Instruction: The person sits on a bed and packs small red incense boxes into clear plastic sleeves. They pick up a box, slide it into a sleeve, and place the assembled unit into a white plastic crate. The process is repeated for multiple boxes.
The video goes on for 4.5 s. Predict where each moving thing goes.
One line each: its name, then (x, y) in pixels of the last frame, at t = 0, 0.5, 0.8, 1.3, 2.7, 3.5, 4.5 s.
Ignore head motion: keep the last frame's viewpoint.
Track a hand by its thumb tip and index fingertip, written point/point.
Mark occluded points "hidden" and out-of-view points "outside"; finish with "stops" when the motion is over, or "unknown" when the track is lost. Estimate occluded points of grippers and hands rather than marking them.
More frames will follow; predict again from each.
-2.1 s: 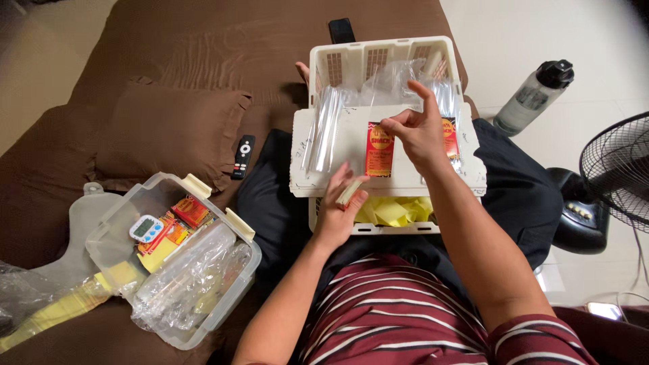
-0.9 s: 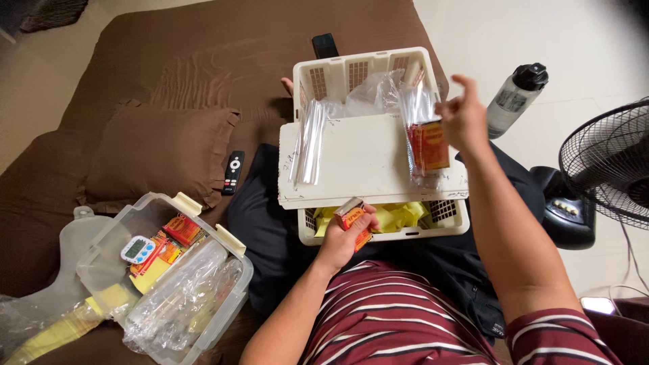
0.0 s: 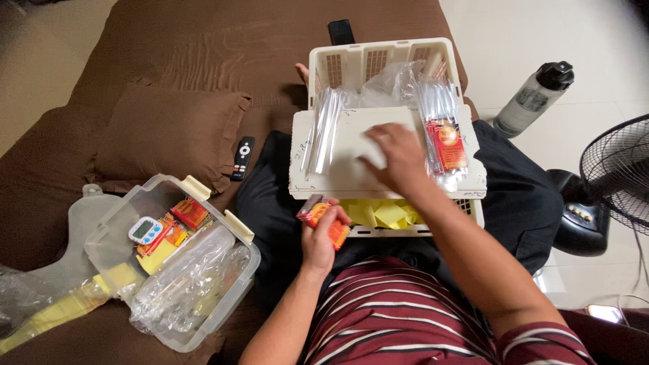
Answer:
stack of red snack labels: (323, 221) (298, 224) (300, 224) (303, 222) (337, 212) (338, 205) (339, 207)
clear plastic sleeve: hidden (325, 132) (321, 136) (366, 145) (373, 152) stops
left hand: (332, 208)/(335, 203) (304, 210)/(307, 205) (305, 210)/(308, 205) (309, 209)/(312, 204) (351, 211)/(355, 201) (350, 201)/(347, 188) (359, 208)/(362, 198)
right hand: (361, 159)/(366, 134) (320, 168)/(318, 159) (316, 178)/(320, 173) (374, 145)/(376, 148) (355, 205)/(357, 186) (341, 241)/(350, 185) (361, 216)/(362, 193)

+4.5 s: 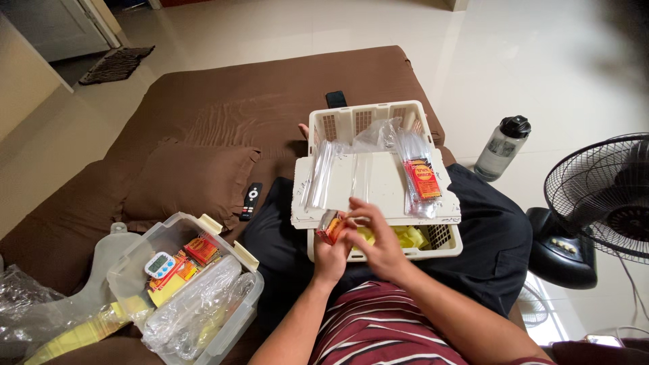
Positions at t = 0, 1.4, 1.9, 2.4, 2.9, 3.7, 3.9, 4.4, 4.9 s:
stack of red snack labels: (332, 227) (353, 242) (350, 243) (347, 245) (352, 244) (366, 247) stops
red snack label: hidden (354, 196) (371, 214) (391, 170) (348, 171) (339, 164) (339, 164) (343, 165) (356, 169)
left hand: (349, 229)/(351, 220) (366, 246)/(366, 238) (363, 246)/(362, 238) (359, 245)/(359, 237) (356, 253)/(356, 235) (355, 250)/(365, 239) stops
right hand: (349, 232)/(350, 214) (374, 253)/(375, 196) (389, 251)/(389, 212) (389, 224)/(416, 185) (359, 215)/(364, 172) (352, 202)/(348, 177) (352, 205)/(353, 168) (351, 207)/(356, 167) (365, 176)/(374, 157)

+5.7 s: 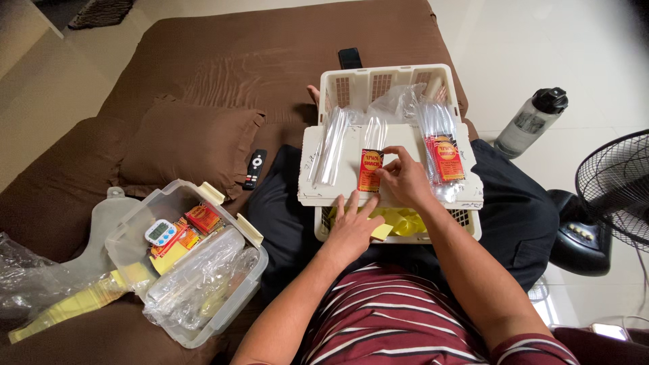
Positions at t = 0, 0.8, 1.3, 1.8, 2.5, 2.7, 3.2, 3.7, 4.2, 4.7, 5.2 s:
stack of red snack labels: (379, 230) (380, 231) (380, 231) (379, 232) (378, 233) (366, 219) (367, 224) (370, 227) (367, 229) (343, 231) (340, 232)
clear plastic sleeve: (372, 157) (373, 156) (372, 155) (370, 163) (373, 164) (384, 169) (391, 177) (435, 153) (434, 148) (441, 154) (441, 154)
red snack label: (370, 170) (369, 172) (367, 173) (369, 173) (371, 173) (382, 178) (391, 187) (437, 159) (431, 154) (443, 159) (443, 159)
left hand: (368, 232)/(379, 223) (367, 231)/(379, 224) (365, 230)/(378, 224) (363, 232)/(378, 225) (362, 235)/(378, 224) (375, 223)/(377, 206) (384, 226)/(387, 215) (383, 233)/(388, 225) (380, 233)/(386, 228) (359, 229)/(362, 224) (355, 230)/(358, 223)
right hand: (377, 172)/(384, 152) (364, 193)/(361, 168) (357, 173)/(370, 139) (366, 141)/(387, 109) (370, 127)/(382, 104) (376, 133)/(386, 107) (396, 145)/(403, 115) (441, 148)/(454, 124) (421, 162)/(440, 133) (330, 189)/(334, 162) (330, 172)/(325, 165)

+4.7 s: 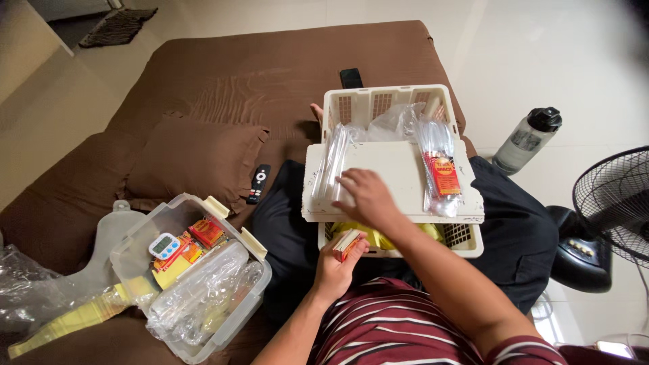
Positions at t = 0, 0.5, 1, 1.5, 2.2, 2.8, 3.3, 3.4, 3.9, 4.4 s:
stack of red snack labels: (348, 244) (345, 246) (338, 239) (339, 242) (347, 242) (352, 245) (355, 221) (351, 220) (352, 216) (346, 220)
clear plastic sleeve: hidden (334, 162) (377, 176) stops
left hand: (363, 243)/(366, 238) (359, 243)/(362, 237) (352, 238)/(356, 232) (351, 235)/(357, 231) (350, 227)/(359, 221) (362, 238)/(369, 226) (361, 223)/(358, 210) (359, 221)/(355, 207) (365, 221)/(356, 207) (366, 221)/(366, 215)
right hand: (335, 204)/(338, 177) (335, 187)/(330, 180) (381, 201)/(382, 196) (368, 208)/(370, 185) (358, 273)/(348, 219) (358, 291)/(338, 232) (366, 221)/(358, 206) (368, 225)/(359, 206) (348, 250)/(359, 202) (362, 231)/(364, 211)

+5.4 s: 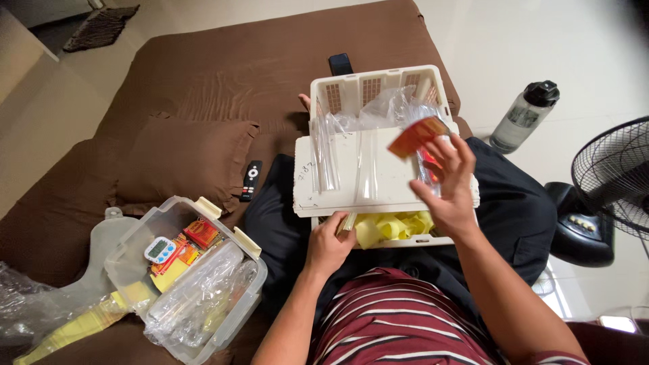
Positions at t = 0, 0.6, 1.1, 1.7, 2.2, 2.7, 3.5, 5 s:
stack of red snack labels: (347, 222) (368, 223) (381, 231) (382, 234) (382, 235) (381, 235) (379, 234) (374, 236)
clear plastic sleeve: (366, 166) (366, 166) (362, 161) (367, 161) (366, 162) (367, 162) (366, 160) (422, 155)
red snack label: (417, 137) (356, 146) (354, 143) (368, 175) (367, 176) (367, 175) (363, 181) (422, 164)
left hand: (352, 228)/(348, 214) (364, 233)/(362, 219) (376, 233)/(380, 222) (373, 237)/(380, 226) (375, 238)/(381, 226) (368, 237)/(379, 228) (371, 239)/(378, 228) (370, 245)/(375, 233)
right hand: (412, 184)/(449, 138) (366, 195)/(365, 165) (368, 182)/(366, 152) (374, 176)/(382, 155) (373, 175)/(382, 157) (365, 189)/(380, 157) (357, 191)/(358, 162) (424, 139)/(431, 118)

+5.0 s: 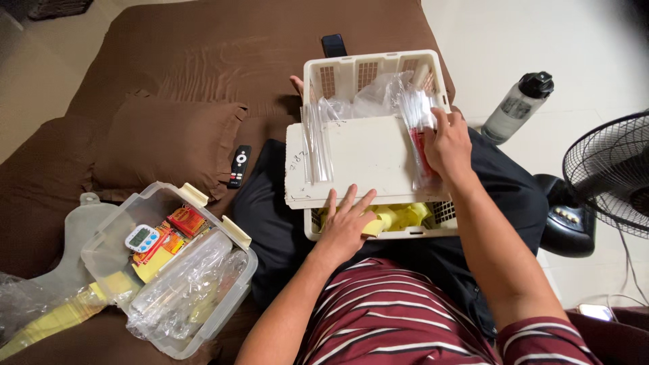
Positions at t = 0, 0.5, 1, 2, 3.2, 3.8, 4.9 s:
stack of red snack labels: (371, 227) (370, 228) (371, 229) (369, 227) (329, 210) (355, 238) (347, 199)
red snack label: (423, 154) (436, 152) stops
clear plastic sleeve: hidden hidden (316, 140) (362, 143) (364, 156) stops
left hand: (367, 236)/(373, 223) (371, 232)/(374, 217) (366, 228)/(374, 213) (369, 232)/(372, 216) (348, 205)/(350, 202) (366, 227)/(373, 210) (360, 203)/(352, 184)
right hand: (426, 128)/(434, 106) (344, 172)/(343, 145) (327, 181)/(329, 174) (370, 154)/(367, 149) (368, 191)/(366, 180) (362, 265)/(325, 214) (344, 252)/(355, 180)

